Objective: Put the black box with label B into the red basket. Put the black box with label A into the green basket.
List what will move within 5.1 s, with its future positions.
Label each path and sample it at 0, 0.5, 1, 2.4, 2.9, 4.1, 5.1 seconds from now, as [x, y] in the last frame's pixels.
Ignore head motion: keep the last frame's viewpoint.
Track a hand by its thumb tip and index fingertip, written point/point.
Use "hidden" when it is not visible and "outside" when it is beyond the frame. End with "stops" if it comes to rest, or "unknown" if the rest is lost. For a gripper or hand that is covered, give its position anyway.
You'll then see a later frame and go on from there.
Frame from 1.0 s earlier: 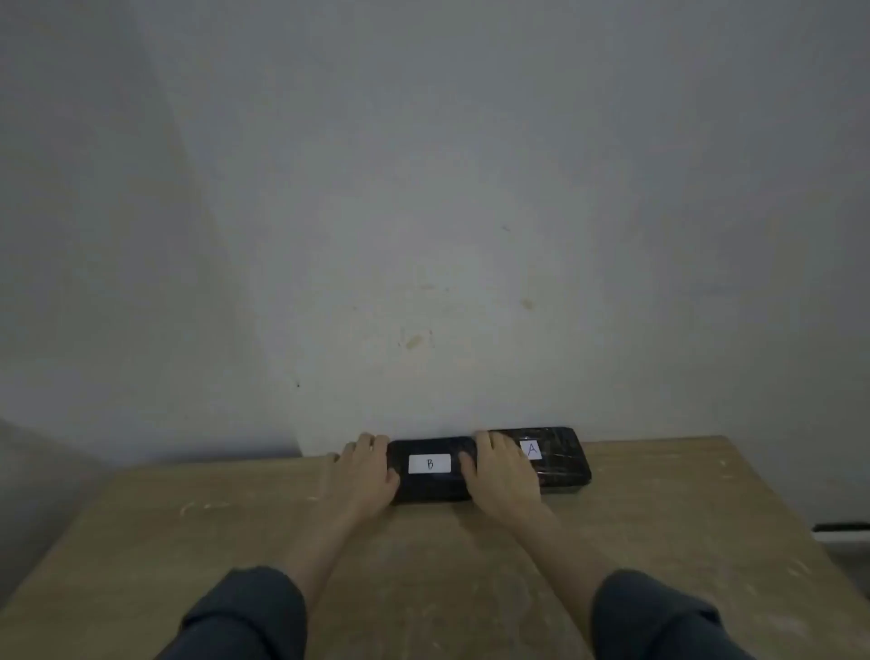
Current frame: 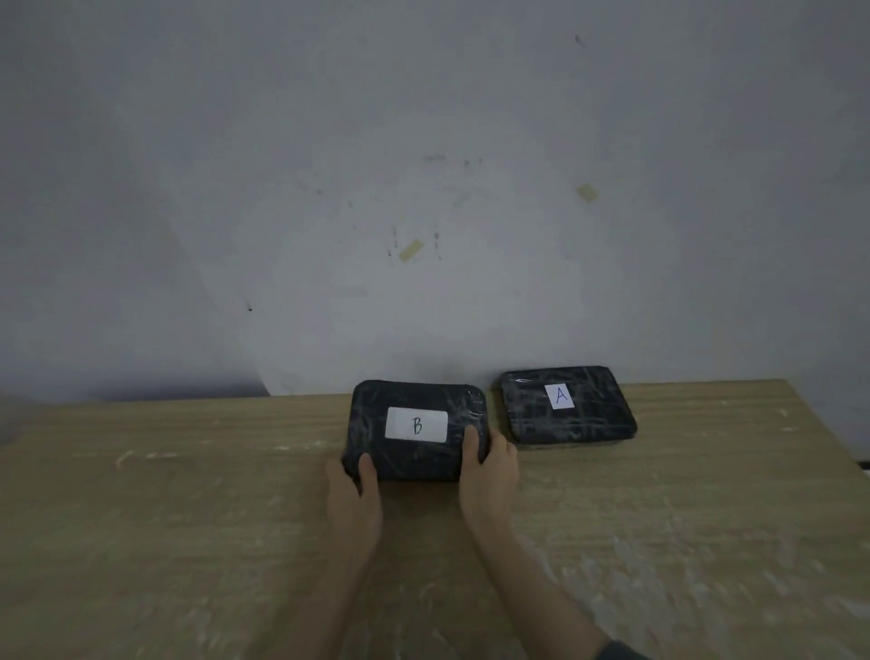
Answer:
black box labeled B: [417, 430] [498, 537] outside outside outside outside outside
left hand: [363, 454]/[358, 460] [414, 550]/[412, 571] outside outside outside outside unknown
right hand: [471, 428]/[482, 426] [576, 538]/[582, 524] outside outside outside outside outside

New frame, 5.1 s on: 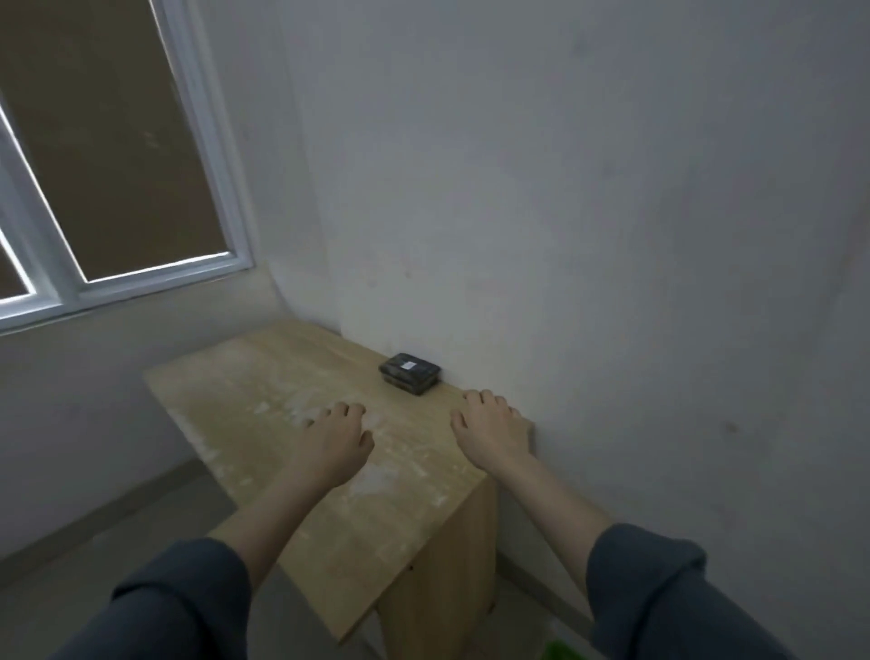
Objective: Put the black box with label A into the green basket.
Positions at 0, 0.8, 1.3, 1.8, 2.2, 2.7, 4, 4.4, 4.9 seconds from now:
black box labeled A: [409, 372] [409, 372] [409, 372] [407, 371] [412, 369] [449, 413] [611, 641] outside outside
left hand: [370, 425]/[362, 404] [330, 351]/[330, 349] [368, 356]/[370, 356] [392, 358]/[394, 364] [397, 358]/[396, 359] [430, 399]/[430, 397] [585, 626]/[569, 611] outside outside
right hand: [456, 408]/[467, 403] [395, 358]/[407, 359] [416, 368]/[426, 376] [416, 375]/[426, 389] [419, 373]/[421, 381] [457, 422]/[464, 436] outside outside outside

